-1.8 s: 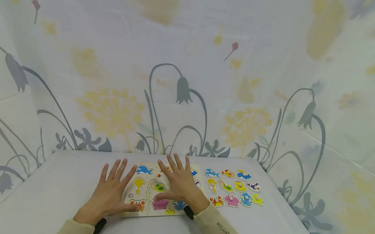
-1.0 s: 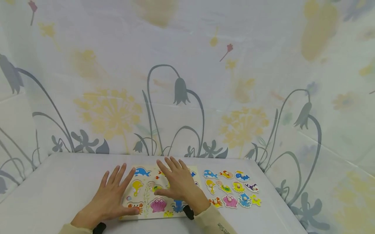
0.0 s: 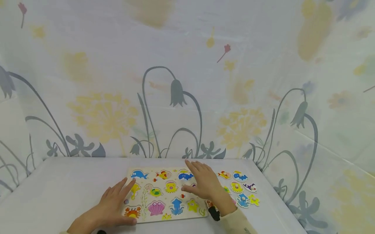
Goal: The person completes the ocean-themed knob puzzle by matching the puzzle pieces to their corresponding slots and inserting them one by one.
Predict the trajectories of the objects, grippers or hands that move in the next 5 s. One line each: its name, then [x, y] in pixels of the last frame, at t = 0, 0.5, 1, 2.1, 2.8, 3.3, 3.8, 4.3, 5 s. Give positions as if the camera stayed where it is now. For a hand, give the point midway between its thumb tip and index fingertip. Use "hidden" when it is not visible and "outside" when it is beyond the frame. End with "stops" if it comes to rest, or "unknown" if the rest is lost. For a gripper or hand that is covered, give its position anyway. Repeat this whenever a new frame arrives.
light blue dolphin puzzle piece: [207, 175] [207, 175] [207, 175] [207, 175] [205, 175] [200, 173] [186, 172] [172, 172] [153, 175]
left hand: [139, 198] [134, 203] [131, 206] stops
right hand: [185, 173] [194, 171] [200, 170] [208, 175] [207, 174] [203, 172] [189, 171] [176, 171] [158, 174]

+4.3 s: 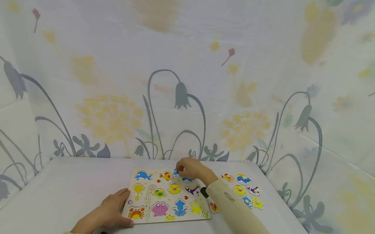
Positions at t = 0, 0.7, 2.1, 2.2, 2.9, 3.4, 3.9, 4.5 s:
light blue dolphin puzzle piece: [176, 173] [157, 175] [139, 176] [139, 176] [138, 176] [139, 175] [142, 176] [142, 176]
right hand: [180, 173] [162, 175] [145, 174] [145, 174] [144, 174] [144, 173] [154, 173] [182, 176]

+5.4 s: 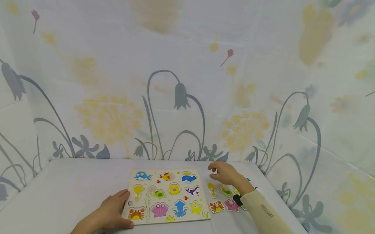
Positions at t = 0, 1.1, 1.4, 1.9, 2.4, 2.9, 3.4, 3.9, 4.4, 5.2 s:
red and yellow fish puzzle piece: hidden [226, 177] [225, 178] [225, 177] [220, 175] [202, 172] [183, 172] [169, 175] [164, 176] [165, 177]
right hand: [211, 173] [227, 177] [227, 177] [227, 177] [222, 174] [204, 172] [185, 171] [171, 173] [168, 175] [167, 176]

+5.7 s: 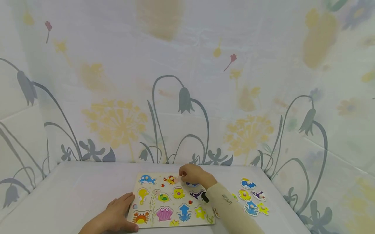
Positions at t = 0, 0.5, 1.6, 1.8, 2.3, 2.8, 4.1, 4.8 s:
dark blue whale puzzle piece: [248, 185] [248, 185] [248, 185] [248, 185] [245, 184] [245, 183] [222, 177] [200, 178]
right hand: [182, 178] [209, 176] [242, 179] [243, 180] [245, 181] [248, 183] [223, 178] [202, 179]

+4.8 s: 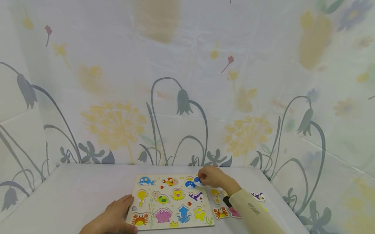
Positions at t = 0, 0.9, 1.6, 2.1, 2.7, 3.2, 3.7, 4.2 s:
dark blue whale puzzle piece: [199, 179] [189, 182] [189, 182] [189, 183] [192, 183] stops
right hand: [201, 180] [192, 181] [192, 182] [192, 181] [205, 183] [210, 189] [212, 193] [214, 195]

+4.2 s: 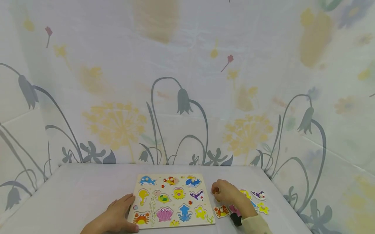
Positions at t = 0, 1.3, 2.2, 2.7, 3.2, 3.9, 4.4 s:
yellow seahorse puzzle piece: [216, 194] [202, 197] [170, 198] [156, 198] [145, 198] [141, 200] [141, 199]
right hand: [215, 194] [201, 192] [170, 196] [156, 194] [146, 193] [142, 195] [143, 196]

